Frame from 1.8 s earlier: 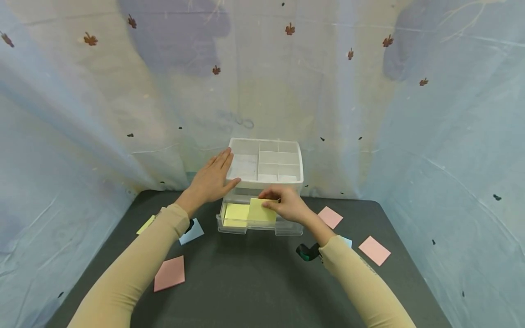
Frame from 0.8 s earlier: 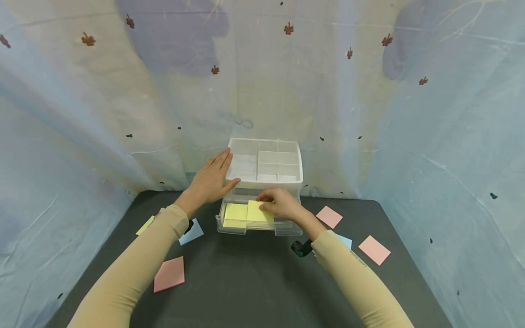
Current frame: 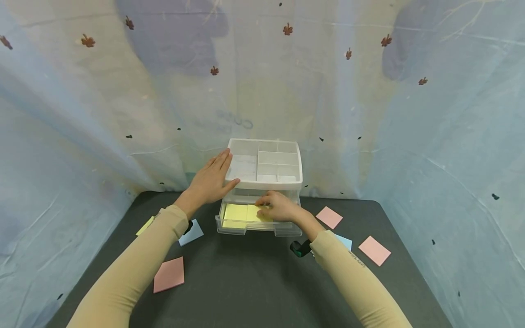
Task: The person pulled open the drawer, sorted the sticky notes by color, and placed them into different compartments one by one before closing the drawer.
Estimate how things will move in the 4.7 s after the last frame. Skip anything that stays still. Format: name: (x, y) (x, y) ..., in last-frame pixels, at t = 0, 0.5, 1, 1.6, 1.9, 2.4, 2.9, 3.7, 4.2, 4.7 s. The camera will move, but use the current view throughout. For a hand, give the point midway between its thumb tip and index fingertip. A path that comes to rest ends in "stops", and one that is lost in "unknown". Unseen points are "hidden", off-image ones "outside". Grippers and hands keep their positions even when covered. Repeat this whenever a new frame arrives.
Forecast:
right hand: (252, 211) (256, 202) (276, 179) (289, 164) stops

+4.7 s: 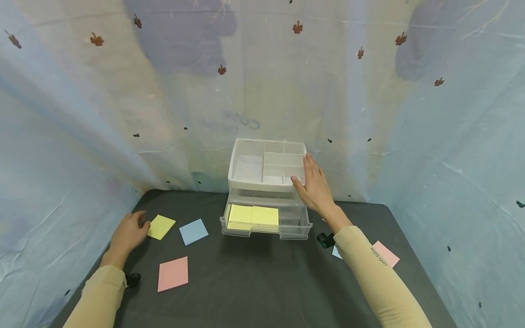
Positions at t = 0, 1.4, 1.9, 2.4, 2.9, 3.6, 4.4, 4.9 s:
yellow sticky note pad: (160, 227) (161, 227) (161, 227) (163, 227) (167, 225) (173, 215) (190, 195) (206, 188)
left hand: (141, 217) (143, 233) (142, 232) (142, 228) (145, 222) (152, 209) (166, 189) (182, 181)

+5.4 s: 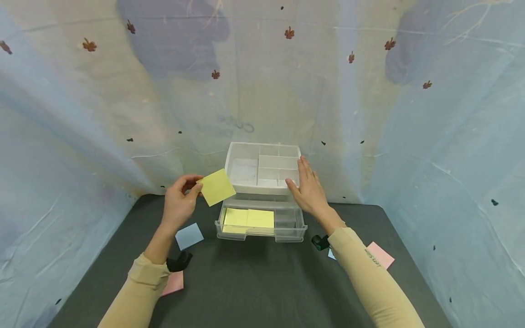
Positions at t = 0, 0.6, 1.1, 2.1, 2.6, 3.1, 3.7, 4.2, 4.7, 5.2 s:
yellow sticky note pad: (217, 187) (242, 191) (265, 203) (284, 218) stops
left hand: (198, 181) (226, 183) (252, 193) (275, 209) (275, 211) (274, 214) (273, 216) (271, 215) (272, 207) (260, 203)

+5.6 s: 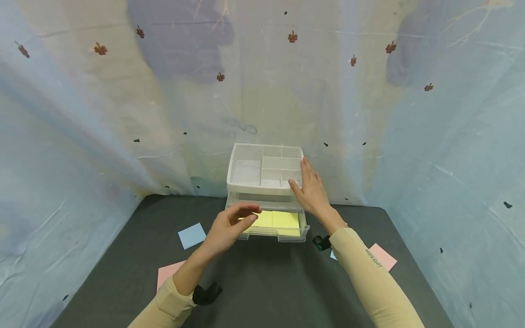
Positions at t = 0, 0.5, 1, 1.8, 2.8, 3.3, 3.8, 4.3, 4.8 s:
yellow sticky note pad: (262, 220) (262, 220) (262, 220) (262, 220) (262, 216) (262, 212) (263, 207) (263, 201) (264, 199)
yellow sticky note pad: (285, 220) (285, 220) (285, 220) (285, 220) (285, 218) (286, 214) (285, 209) (285, 203) (285, 200)
clear plastic drawer with yellow notes: (264, 226) (264, 226) (264, 226) (263, 225) (264, 223) (264, 219) (264, 213) (264, 208) (265, 204)
left hand: (255, 214) (261, 233) (267, 247) (264, 237) (263, 232) (263, 227) (264, 221) (264, 214) (264, 208)

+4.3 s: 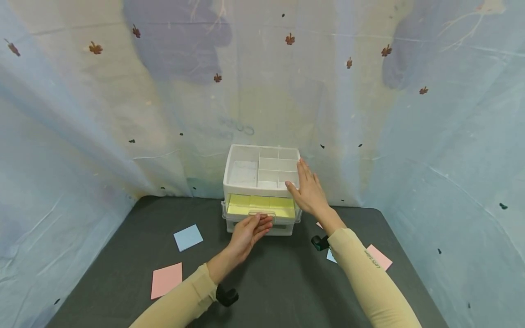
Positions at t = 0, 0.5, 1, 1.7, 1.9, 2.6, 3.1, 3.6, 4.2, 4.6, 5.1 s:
empty clear plastic drawer: hidden (268, 214) (268, 214) (268, 214) (268, 214) (268, 214) (268, 214) (259, 211) (260, 215) (260, 219) (260, 226)
left hand: (261, 215) (261, 209) (261, 204) (261, 203) (260, 203) (258, 221) (258, 217) (257, 216) (257, 219) (257, 223) (256, 231)

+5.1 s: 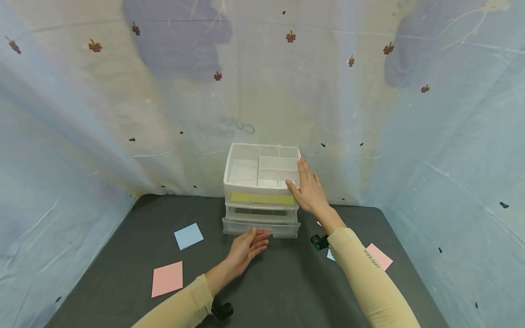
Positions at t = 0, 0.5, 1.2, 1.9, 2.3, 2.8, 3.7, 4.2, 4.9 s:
empty clear plastic drawer: (261, 225) (260, 231) (260, 239) stops
left hand: (257, 230) (256, 239) (256, 249) (256, 250) (253, 250) (246, 255) (204, 246) (171, 245) (166, 267)

